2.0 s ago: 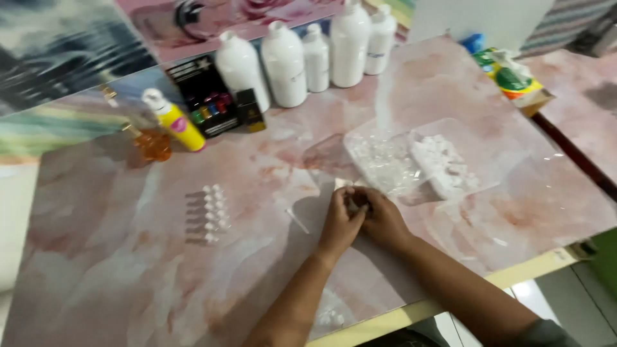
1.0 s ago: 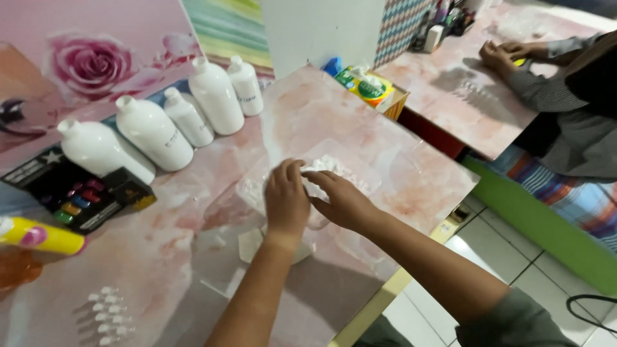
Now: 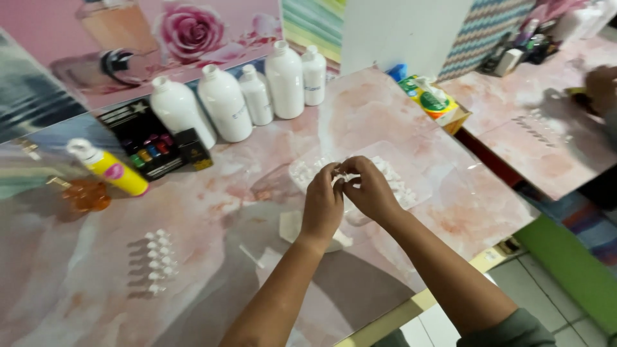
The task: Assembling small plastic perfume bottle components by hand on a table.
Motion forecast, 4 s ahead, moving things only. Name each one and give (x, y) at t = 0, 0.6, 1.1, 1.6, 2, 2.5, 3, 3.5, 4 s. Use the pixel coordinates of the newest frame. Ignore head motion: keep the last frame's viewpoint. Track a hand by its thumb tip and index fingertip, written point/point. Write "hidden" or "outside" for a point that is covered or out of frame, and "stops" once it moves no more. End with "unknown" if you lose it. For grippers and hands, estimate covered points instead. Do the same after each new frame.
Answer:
small clear vial: (338, 178) (258, 241) (253, 247) (241, 246) (241, 243) (227, 243) (241, 242) (245, 247) (250, 246)
white cotton swab: (252, 255) (252, 255) (252, 255) (252, 255) (256, 248) (261, 238) (267, 227) (264, 238) (265, 238)
left hand: (340, 180)/(338, 166) (254, 243)/(252, 237) (258, 251)/(254, 238) (250, 248)/(239, 234) (248, 245)/(236, 232) (238, 245)/(228, 231) (248, 248)/(244, 233) (253, 250)/(252, 234) (258, 249)/(253, 235)
right hand: (344, 182)/(342, 168) (260, 248)/(256, 233) (265, 249)/(255, 236) (261, 252)/(255, 232) (253, 269)/(251, 254) (277, 237)/(272, 231) (278, 225)/(275, 221) (273, 234)/(269, 229) (272, 237)/(268, 231)

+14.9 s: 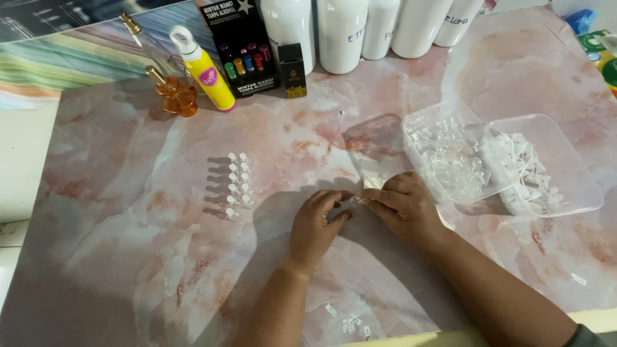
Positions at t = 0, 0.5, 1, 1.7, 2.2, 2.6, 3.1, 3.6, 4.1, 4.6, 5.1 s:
small clear vial: (349, 203) (349, 201) (347, 198) (350, 200) (352, 201) (345, 201) (336, 196) (341, 196) (334, 193) (342, 199) (346, 200)
white cotton swab: (362, 200) (362, 198) (362, 194) (363, 196) (365, 197) (363, 194) (373, 183) (372, 186) (368, 192) (366, 195) (360, 197)
left hand: (353, 212)/(351, 198) (350, 207)/(348, 192) (351, 205)/(346, 191) (359, 210)/(350, 193) (359, 209)/(352, 193) (351, 204)/(343, 192) (343, 202)/(335, 188) (346, 203)/(338, 189) (343, 200)/(333, 185) (349, 204)/(340, 189) (356, 211)/(346, 195)
right hand: (368, 197)/(366, 192) (367, 196)/(365, 192) (365, 194)/(364, 190) (365, 193)/(364, 188) (362, 198)/(364, 193) (369, 187)/(367, 190) (382, 176)/(385, 178) (380, 178)/(384, 182) (375, 187)/(377, 185) (372, 192)/(371, 188) (364, 197)/(363, 189)

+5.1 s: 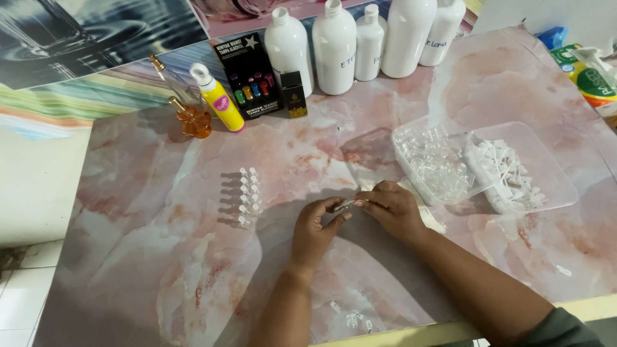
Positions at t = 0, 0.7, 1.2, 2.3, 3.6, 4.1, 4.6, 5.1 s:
small clear vial: (343, 205) (326, 194) (323, 194) (349, 209) stops
white cotton swab: (356, 201) (364, 192) (356, 196) (347, 182) stops
cream cloth: (424, 212) (424, 212) (424, 212) (390, 209) (370, 226) (368, 226) (366, 229) (362, 232)
left hand: (352, 215)/(343, 200) (329, 201)/(326, 191) (324, 200)/(327, 194) (355, 218)/(343, 191) (360, 220)/(355, 198) (358, 224)/(351, 200) (357, 224)/(348, 200) (356, 221)/(356, 198)
right hand: (359, 202)/(358, 194) (373, 187)/(374, 186) (363, 200)/(362, 191) (380, 200)/(385, 193) (358, 207)/(356, 211) (354, 203)/(352, 212) (352, 203)/(350, 207) (364, 206)/(356, 205)

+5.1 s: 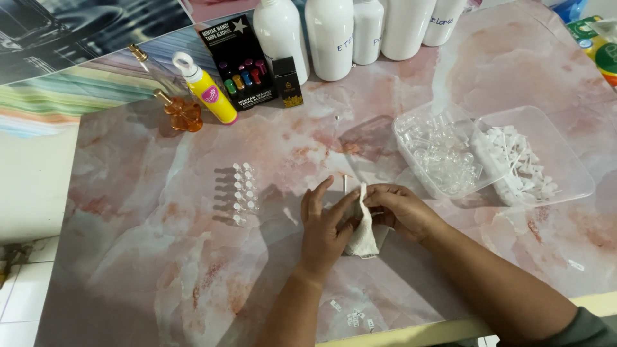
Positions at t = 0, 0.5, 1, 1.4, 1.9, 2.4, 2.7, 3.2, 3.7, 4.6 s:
cream cloth: (363, 228) (369, 220) (364, 224) (362, 223) (361, 212) (362, 218) (367, 218) (370, 219) (363, 199) (362, 228)
left hand: (357, 216)/(356, 192) (356, 216)/(348, 188) (352, 211)/(352, 200) (353, 208)/(359, 203) (353, 211)/(350, 193) (355, 211)/(351, 205) (356, 209)/(350, 198) (359, 212)/(352, 197) (353, 211)/(345, 193) (358, 214)/(353, 200)
right hand: (365, 200)/(357, 198) (363, 195)/(364, 189) (367, 197)/(366, 189) (361, 202)/(358, 199) (356, 200)/(358, 190) (357, 210)/(357, 193) (353, 206)/(356, 196) (355, 203)/(362, 195) (362, 213)/(361, 201) (358, 209)/(359, 199)

